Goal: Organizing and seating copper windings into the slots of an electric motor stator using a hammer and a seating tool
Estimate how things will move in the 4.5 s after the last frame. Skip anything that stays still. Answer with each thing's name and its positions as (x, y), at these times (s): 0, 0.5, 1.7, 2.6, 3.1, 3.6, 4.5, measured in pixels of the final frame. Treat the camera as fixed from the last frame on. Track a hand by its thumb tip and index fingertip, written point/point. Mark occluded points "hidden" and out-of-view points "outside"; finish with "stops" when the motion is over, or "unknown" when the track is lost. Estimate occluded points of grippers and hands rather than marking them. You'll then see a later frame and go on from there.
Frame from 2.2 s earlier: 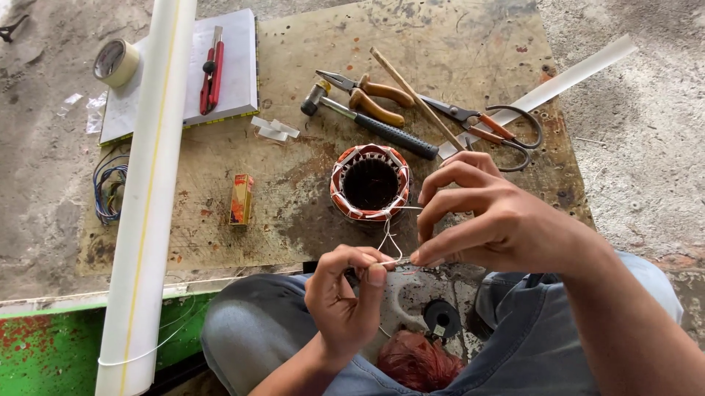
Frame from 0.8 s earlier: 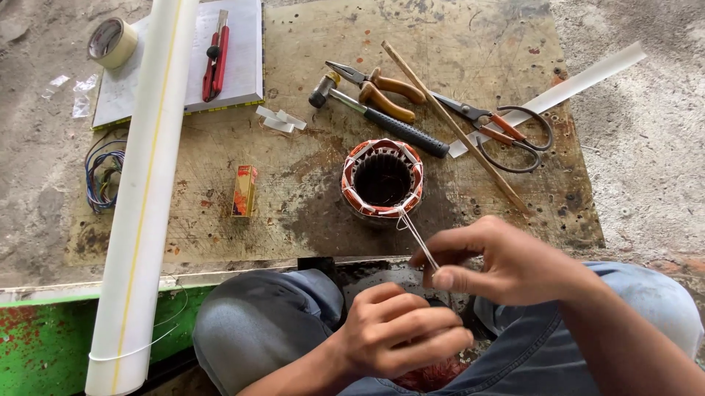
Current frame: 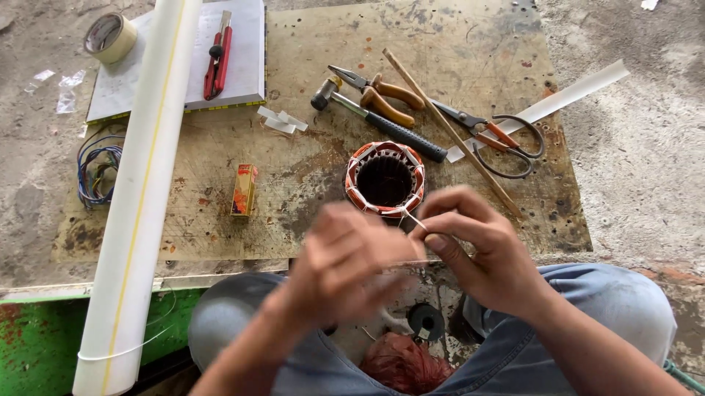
white lacing string with wire needle: (419, 227) (431, 226) (418, 221) (417, 233) (414, 217) (446, 249) (408, 235)
left hand: (423, 290)/(419, 257) (418, 239)/(452, 178) (419, 225)/(445, 172) (420, 219)/(449, 168) (418, 228)/(447, 163) (432, 241)/(451, 182) (287, 185)/(247, 167)
right hand: (430, 238)/(416, 235) (452, 220)/(435, 216) (423, 229)/(422, 259) (425, 231)/(418, 257) (423, 216)/(442, 266) (506, 277)/(487, 267) (497, 291)/(491, 281)

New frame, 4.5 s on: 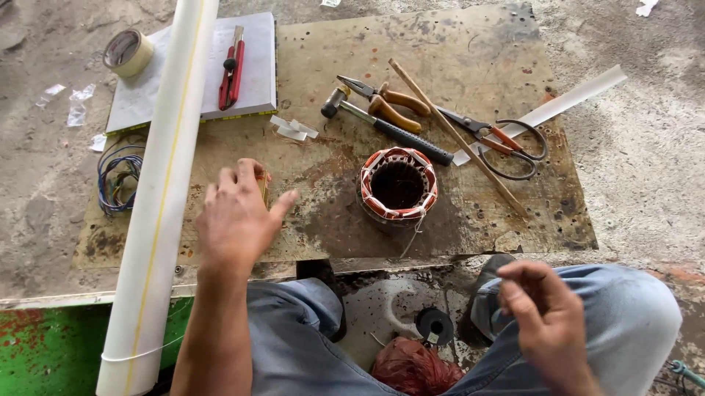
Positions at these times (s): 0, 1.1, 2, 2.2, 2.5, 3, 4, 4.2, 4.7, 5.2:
orange rectangular lighter: (262, 185) (482, 192) (476, 223) (466, 230) (444, 235) stops
white lacing string with wire needle: (412, 240) (412, 240) (419, 232) (423, 234) (428, 235) (430, 235) (433, 240) (433, 241) (434, 242) (407, 227)
left hand: (298, 190)/(259, 173) (402, 229)/(433, 199) (430, 243)/(440, 246) (429, 260)/(448, 250) (441, 270)/(452, 254) (431, 269)/(448, 251) (431, 269)/(447, 252) (431, 272)/(447, 255) (434, 272)/(448, 255) (403, 257)/(419, 240)
right hand: (502, 288)/(497, 278) (479, 221)/(453, 199) (484, 228)/(449, 223) (491, 212)/(439, 233) (457, 220)/(447, 246) (449, 222)/(451, 256) (445, 224)/(453, 258) (445, 223)/(458, 255) (444, 224)/(456, 255) (444, 221)/(432, 257)

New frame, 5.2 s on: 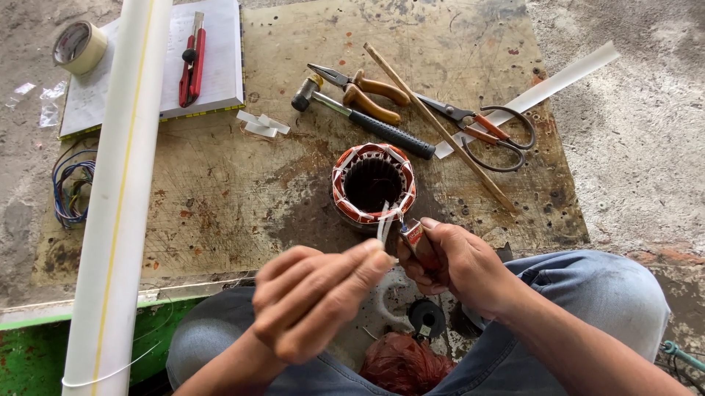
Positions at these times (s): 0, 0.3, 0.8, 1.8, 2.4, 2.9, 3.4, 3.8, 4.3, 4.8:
orange rectangular lighter: (421, 243) (419, 245) (419, 244) (436, 205) (428, 200) (506, 147) (473, 105) (439, 129) (450, 100) (463, 103)
white lacing string with wire needle: (383, 231) (334, 217) (339, 216) (338, 219) (338, 226) (327, 219) (214, 173) (230, 168) (221, 186) (221, 186)
left hand: (365, 279)/(385, 258) (340, 236)/(332, 230) (343, 229)/(336, 224) (335, 208)/(337, 203) (338, 212)/(339, 206) (319, 201)/(314, 190) (190, 124)/(191, 121) (200, 142)/(216, 97) (380, 256)/(322, 132) (390, 249)/(324, 136)
right hand: (425, 221)/(412, 261) (423, 221)/(409, 264) (424, 221)/(409, 265) (397, 220)/(402, 198) (402, 219)/(391, 207) (471, 180)/(468, 179) (451, 124)/(459, 114) (443, 127)/(436, 113) (454, 119)/(462, 99) (398, 220)/(388, 196)

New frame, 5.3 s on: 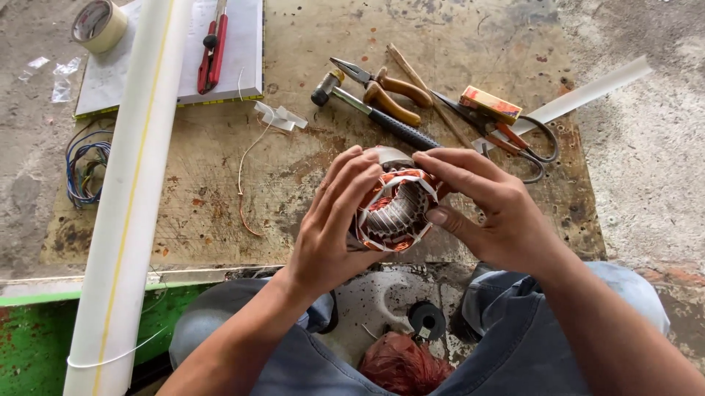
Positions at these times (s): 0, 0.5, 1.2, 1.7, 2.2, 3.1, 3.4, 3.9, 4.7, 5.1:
motor stator with copper windings: (392, 202) (374, 190) (360, 213) (356, 212) (359, 209) (356, 209) (357, 209) (358, 203) (361, 202) (354, 215)
small soft-faced hammer: (372, 113) (372, 113) (393, 87) (471, 270) (411, 294) (398, 282) (392, 285) (416, 295) (447, 282) (421, 293)
left hand: (404, 241)/(372, 171) (354, 200)/(398, 175) (373, 204)/(391, 190) (354, 193)/(369, 170) (352, 192)/(367, 172) (344, 192)/(363, 175) (345, 192)/(366, 174) (343, 182)/(334, 137) (340, 181)/(347, 156) (373, 180)/(360, 150)
right hand: (430, 215)/(421, 156) (491, 148)/(491, 129) (431, 129)/(423, 117) (469, 305)/(477, 266) (407, 325)/(406, 286) (408, 321)/(407, 282) (410, 320)/(408, 281) (415, 317)/(413, 284) (447, 319)/(454, 285) (433, 326)/(433, 294)

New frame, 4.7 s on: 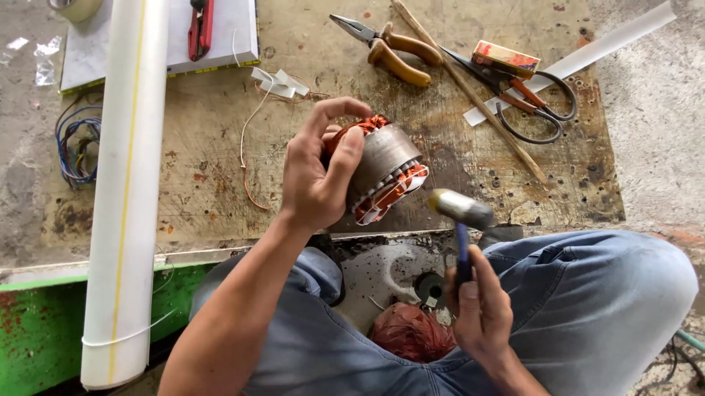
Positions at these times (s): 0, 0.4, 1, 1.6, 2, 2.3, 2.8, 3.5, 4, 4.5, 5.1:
motor stator with copper windings: (378, 168) (368, 181) (377, 175) (385, 181) (391, 182) (389, 177) (381, 176) (405, 155) (412, 165) (417, 163) (422, 152)
small soft-faced hammer: (463, 251) (435, 263) (440, 258) (444, 244) (440, 243) (445, 251) (443, 245) (475, 238) (467, 247) (455, 239) (466, 240)
left hand: (359, 143)/(364, 117) (397, 138)/(377, 110) (395, 181)/(421, 154) (403, 170)/(433, 157) (411, 160)/(433, 153) (410, 155)/(429, 148) (406, 156)/(431, 149) (412, 259)/(445, 149) (377, 204)/(476, 143) (400, 180)/(466, 154) (400, 166)/(482, 145)
right hand: (465, 287)/(471, 253) (449, 294)/(449, 263) (443, 291)/(446, 257) (458, 278)/(457, 245) (454, 282)/(453, 243) (449, 285)/(448, 244) (453, 277)/(453, 241) (479, 273)/(486, 235) (475, 282)/(480, 243) (461, 275)/(461, 238) (467, 268)/(470, 234)

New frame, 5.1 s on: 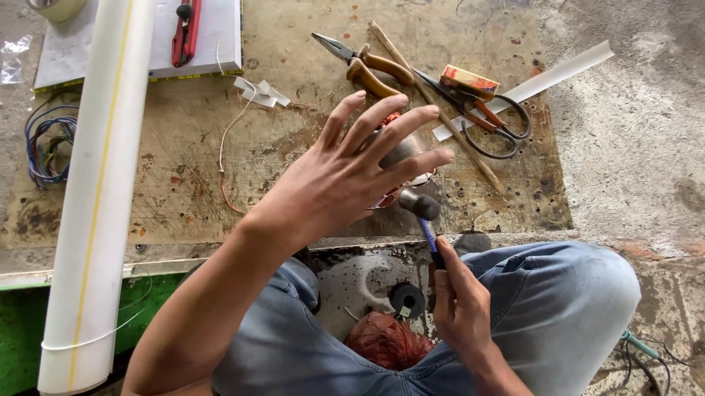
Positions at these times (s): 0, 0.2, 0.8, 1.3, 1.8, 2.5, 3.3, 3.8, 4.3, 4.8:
motor stator with copper windings: (391, 160) (393, 167) (409, 163) (391, 182) (389, 179) (400, 175) (390, 190) (380, 198) (378, 199) (378, 174)
small soft-faced hammer: (433, 244) (432, 246) (449, 252) (429, 259) (425, 255) (435, 251) (484, 246) (442, 249) (434, 255) (518, 160)
left hand: (372, 173)/(443, 154) (372, 181)/(431, 158) (374, 165)/(455, 144) (361, 200)/(431, 162) (363, 209)/(430, 163) (359, 198)/(446, 155) (375, 231)/(433, 156) (369, 252)/(417, 155) (371, 254)/(415, 160) (406, 158)/(354, 144)
right hand: (434, 272)/(437, 239) (442, 277)/(443, 243) (453, 284)/(461, 251) (439, 289)/(442, 258) (436, 286)/(438, 259) (454, 279)/(446, 252) (483, 278)/(496, 245) (434, 290)/(449, 247) (432, 293)/(444, 250) (524, 201)/(534, 161)

